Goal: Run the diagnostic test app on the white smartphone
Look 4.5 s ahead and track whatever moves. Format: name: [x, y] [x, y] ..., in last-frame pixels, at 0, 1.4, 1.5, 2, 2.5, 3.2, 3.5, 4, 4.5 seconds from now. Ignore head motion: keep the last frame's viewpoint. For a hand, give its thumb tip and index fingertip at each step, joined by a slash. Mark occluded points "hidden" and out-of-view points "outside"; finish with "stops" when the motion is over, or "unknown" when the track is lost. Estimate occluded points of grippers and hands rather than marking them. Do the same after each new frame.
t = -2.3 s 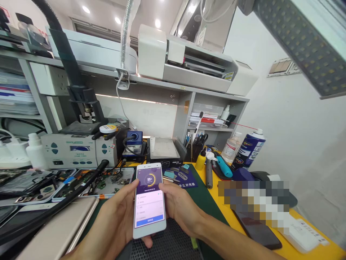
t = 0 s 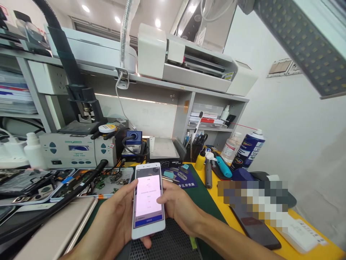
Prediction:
right hand: [158, 202]/[143, 185] [156, 191]/[144, 186] [156, 192]/[145, 186] [157, 196]/[144, 187] [155, 214]/[143, 190] [158, 205]/[144, 185] [152, 197]/[144, 186] [160, 177]/[145, 187] [164, 175]/[150, 187]

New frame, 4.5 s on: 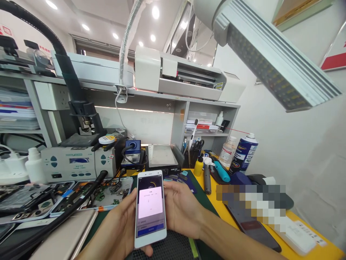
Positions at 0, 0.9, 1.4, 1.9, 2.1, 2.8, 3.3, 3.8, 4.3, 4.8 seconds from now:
left hand: [147, 190]/[161, 191] [145, 190]/[161, 193] [146, 191]/[160, 190] [144, 188]/[159, 190] [145, 191]/[158, 189] [139, 187]/[159, 189] [140, 187]/[161, 195] [143, 188]/[164, 197] [148, 195]/[160, 193] [146, 200]/[157, 195]
right hand: [162, 183]/[149, 196] [160, 181]/[145, 194] [156, 216]/[143, 199] [154, 211]/[144, 197] [154, 209]/[144, 197] [158, 204]/[145, 194] [158, 208]/[147, 199] [152, 223]/[145, 205] [154, 221]/[146, 201] [157, 220]/[145, 198]

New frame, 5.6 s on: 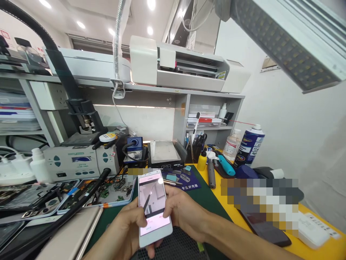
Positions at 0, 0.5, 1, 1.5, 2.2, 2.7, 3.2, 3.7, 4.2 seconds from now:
left hand: [150, 221]/[161, 199] [150, 231]/[161, 197] [149, 232]/[162, 197] [149, 222]/[162, 202] [152, 203]/[163, 206] [151, 200]/[162, 205] [152, 198]/[164, 202] [154, 196]/[162, 197] [150, 189]/[164, 187]
right hand: [166, 218]/[147, 195] [166, 218]/[148, 194] [166, 216]/[147, 194] [166, 211]/[149, 194] [162, 203]/[150, 194] [163, 207]/[149, 195] [160, 205]/[149, 196] stops

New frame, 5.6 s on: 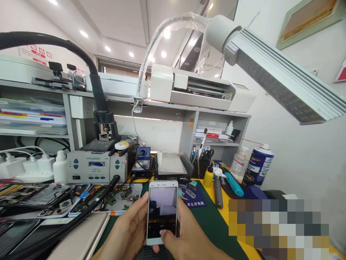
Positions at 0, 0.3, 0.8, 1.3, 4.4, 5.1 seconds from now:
left hand: [152, 192]/[172, 192] [153, 192]/[172, 192] [153, 191]/[173, 192] [152, 193]/[170, 191] [147, 192]/[174, 203] [154, 195]/[170, 200]
right hand: [160, 237]/[155, 195] [160, 236]/[155, 198] [158, 239]/[155, 193] [160, 234]/[155, 198] [166, 227]/[155, 204] [168, 234]/[154, 200]

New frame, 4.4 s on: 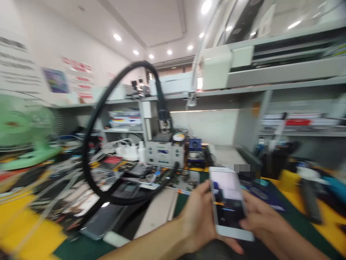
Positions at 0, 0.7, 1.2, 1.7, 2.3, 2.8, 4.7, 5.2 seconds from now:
left hand: [212, 182]/[245, 200] [220, 186]/[239, 196] [220, 186]/[234, 191] [220, 186]/[225, 187] [224, 191]/[224, 187] [221, 189]/[229, 190] unknown
right hand: [240, 220]/[221, 195] [245, 228]/[220, 191] [244, 235]/[220, 192] [243, 234]/[219, 193] [244, 230]/[220, 192] [243, 223]/[220, 192] stops

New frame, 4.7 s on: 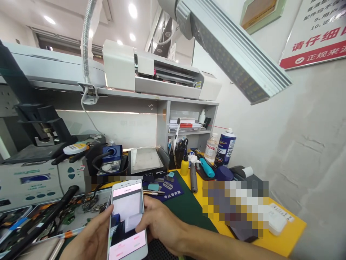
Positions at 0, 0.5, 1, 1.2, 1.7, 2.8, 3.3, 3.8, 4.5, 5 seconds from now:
right hand: [137, 233]/[122, 210] [137, 233]/[120, 208] [138, 233]/[123, 210] [138, 232]/[122, 210] [137, 233]/[122, 209] [139, 230]/[122, 211] [134, 259]/[118, 212] [132, 259]/[118, 211] [130, 255]/[119, 214] [136, 253]/[119, 210]

